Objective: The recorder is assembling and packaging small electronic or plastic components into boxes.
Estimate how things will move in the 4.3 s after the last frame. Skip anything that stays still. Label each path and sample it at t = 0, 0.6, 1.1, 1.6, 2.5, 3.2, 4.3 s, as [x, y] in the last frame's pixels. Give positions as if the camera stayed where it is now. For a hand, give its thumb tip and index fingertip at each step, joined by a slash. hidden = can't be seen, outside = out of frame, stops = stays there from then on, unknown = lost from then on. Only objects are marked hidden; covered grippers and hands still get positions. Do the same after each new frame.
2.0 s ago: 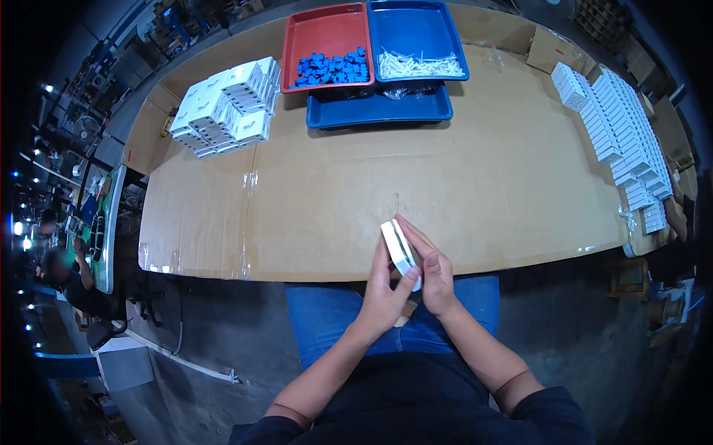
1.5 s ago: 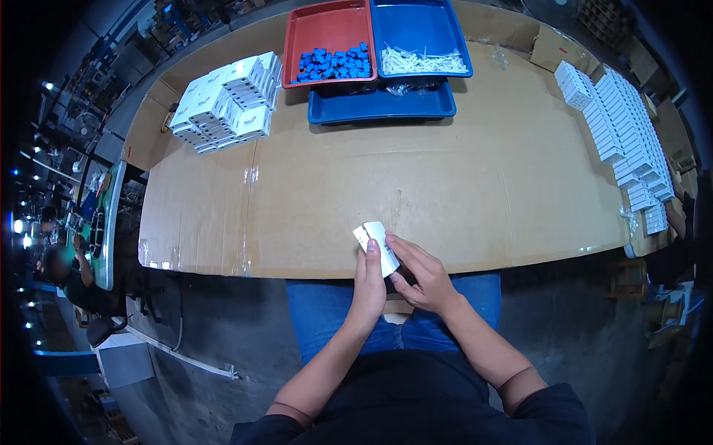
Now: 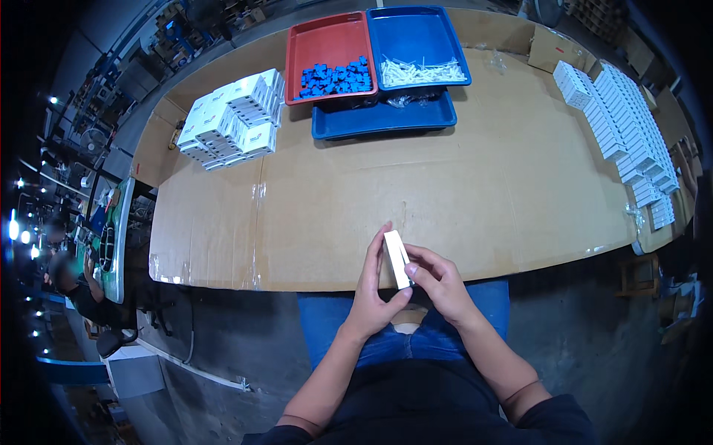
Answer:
white square faceplate base: [396, 260] [375, 262] [369, 269] [384, 270] [378, 278] [398, 281] [374, 262]
white square faceplate cover: [402, 257] [382, 261] [379, 267] [389, 269] [386, 276] [403, 280] [383, 261]
left hand: [409, 285]/[377, 227] [361, 275]/[366, 228] [354, 282]/[361, 235] [398, 287]/[366, 233] [374, 291]/[370, 245] [370, 255]/[407, 255] [365, 255]/[379, 243]
right hand: [405, 267]/[398, 250] [384, 293]/[389, 256] [386, 295]/[387, 260] [390, 277]/[390, 252] [388, 282]/[386, 253] [391, 310]/[393, 256] [395, 290]/[391, 255]

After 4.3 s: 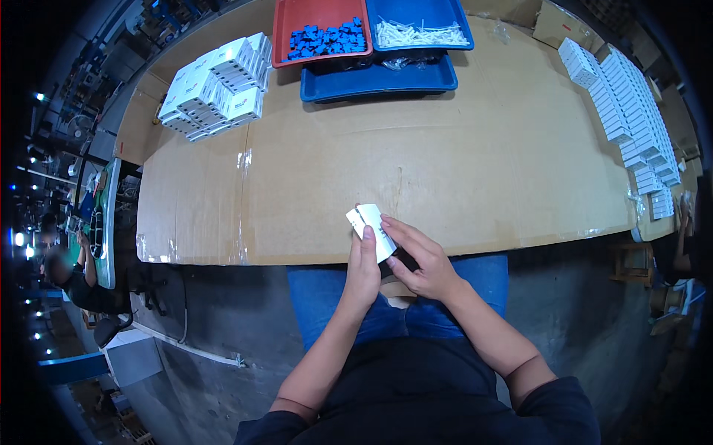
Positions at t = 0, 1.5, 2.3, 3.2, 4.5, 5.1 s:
white square faceplate base: [367, 233] [384, 232] [367, 235] [363, 243] [372, 252] [393, 252]
white square faceplate cover: [377, 231] [392, 228] [375, 233] [372, 239] [380, 249] [399, 249]
left hand: [357, 225]/[372, 213] [401, 259]/[362, 195] [347, 243]/[355, 199] [353, 248]/[349, 203] [364, 271]/[359, 215] [367, 227]/[404, 222]
right hand: [389, 263]/[385, 225] [403, 234]/[393, 215] [381, 265]/[381, 227] [385, 258]/[380, 227] [382, 255]/[373, 227] [387, 285]/[390, 222]

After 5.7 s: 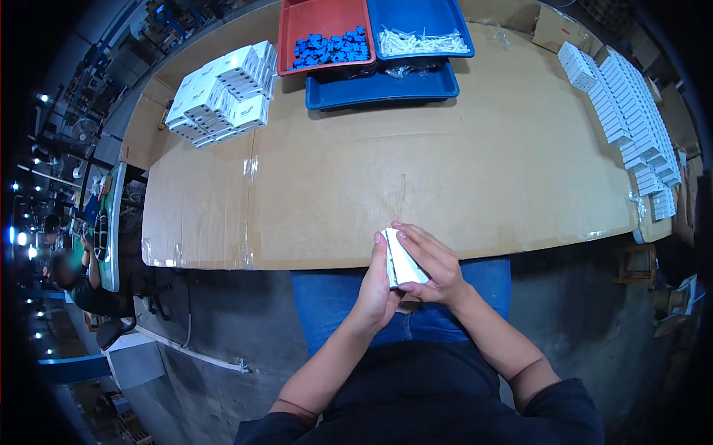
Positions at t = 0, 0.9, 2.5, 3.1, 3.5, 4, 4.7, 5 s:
white square faceplate base: [399, 260] [373, 236] [390, 238] [371, 239] [370, 248] [376, 244] [363, 244] [372, 220]
white square faceplate cover: [408, 258] [382, 235] [398, 233] [381, 239] [386, 242] [385, 243] [408, 238] [421, 220]
left hand: [373, 234]/[409, 233] [367, 231]/[379, 218] [402, 263]/[369, 199] [362, 245]/[364, 209] [360, 254]/[367, 212] [394, 271]/[361, 211] [326, 248]/[355, 207] [349, 218]/[344, 187]
right hand: [393, 290]/[399, 235] [395, 265]/[390, 227] [407, 239]/[393, 230] [384, 272]/[386, 235] [389, 274]/[391, 239] [389, 255]/[382, 232] [419, 230]/[400, 227] [426, 216]/[422, 207]

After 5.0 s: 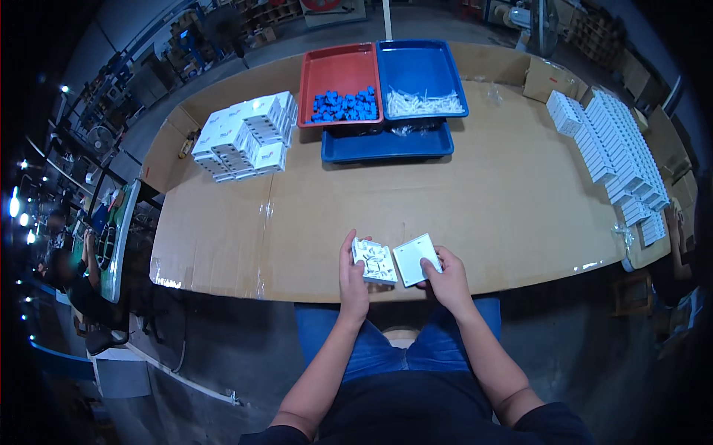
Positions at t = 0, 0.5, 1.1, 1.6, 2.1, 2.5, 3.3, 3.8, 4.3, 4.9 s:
white square faceplate base: [374, 261] [372, 244] [368, 227] stops
white square faceplate cover: [417, 260] [422, 234] [404, 216] [406, 205] stops
small clear plastic bag: hidden hidden hidden hidden [409, 139] [396, 187] [386, 206] [388, 208] [385, 208] [384, 215]
left hand: [355, 258]/[351, 231] [381, 258]/[358, 228] [383, 252]/[357, 218] [382, 250]/[357, 224] [379, 251]/[356, 224] [376, 239]/[358, 219] [383, 206]/[385, 206] [370, 206]/[379, 210] [389, 207]/[373, 184] [405, 225]/[399, 208]
right hand: [422, 259]/[418, 252] [430, 230]/[437, 216] [419, 211]/[418, 199] [397, 141]/[404, 136] [409, 143]/[412, 140] [405, 183]/[399, 185] [396, 209]/[395, 201] [403, 212]/[400, 212] [399, 211]/[396, 212] [403, 194]/[387, 208]

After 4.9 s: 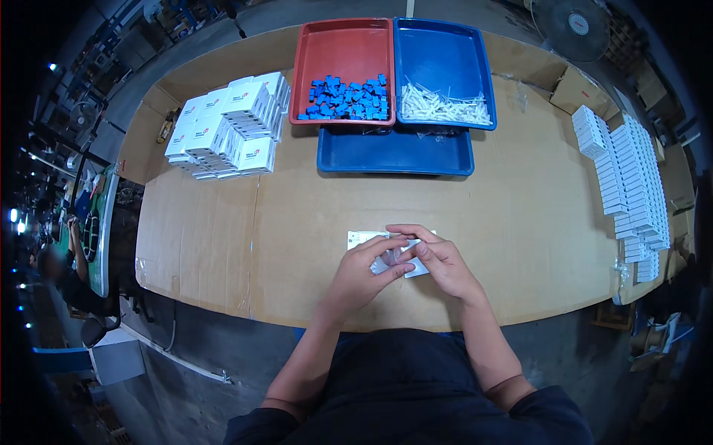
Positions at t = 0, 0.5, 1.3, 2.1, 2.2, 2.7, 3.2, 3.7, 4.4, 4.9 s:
small clear plastic bag: [390, 257] [398, 264] [398, 262] [392, 289] [391, 288] [382, 267] [388, 259] [388, 270] stops
small screw: hidden hidden hidden hidden hidden [453, 119] [406, 236] [392, 260] hidden hidden
left hand: [412, 270]/[406, 245] [399, 257]/[411, 269] [394, 251]/[414, 253] [388, 274]/[412, 275] [387, 275]/[411, 274] [369, 255]/[396, 250] [377, 242]/[404, 243] [380, 248]/[405, 258] stops
right hand: [416, 244]/[394, 249] [414, 239]/[387, 242] [399, 251]/[392, 260] [448, 96]/[451, 95] [446, 95]/[451, 92] [455, 119]/[450, 120] [412, 235]/[411, 226] [399, 260]/[393, 256] [384, 265]/[381, 269] [437, 132]/[435, 130]

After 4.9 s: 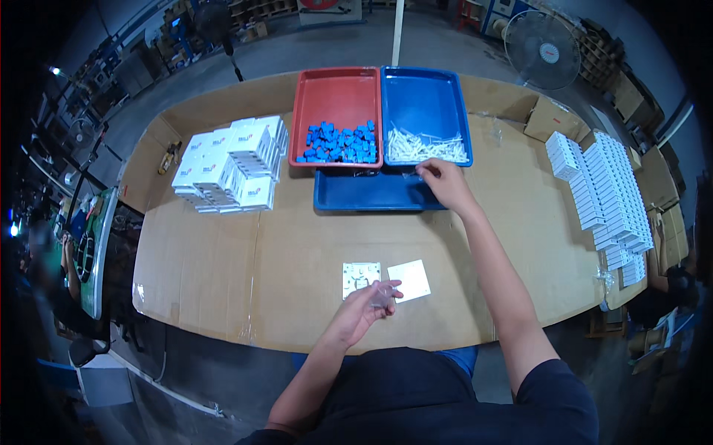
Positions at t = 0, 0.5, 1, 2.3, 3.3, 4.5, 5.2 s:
white plastic wall plug: hidden hidden [433, 139] [382, 306] [381, 316] [381, 296] [384, 302]
left hand: [371, 279]/[397, 284] [364, 292]/[387, 294] [363, 278]/[391, 279] [378, 282]/[399, 288] [373, 293]/[400, 296] [371, 272]/[396, 273] [378, 278]/[400, 282]
right hand: [420, 171]/[418, 170] [420, 147]/[422, 145] [432, 140]/[431, 137] [390, 288]/[382, 295] [434, 139]/[436, 139] [398, 267]/[397, 262] [396, 283]/[393, 281]

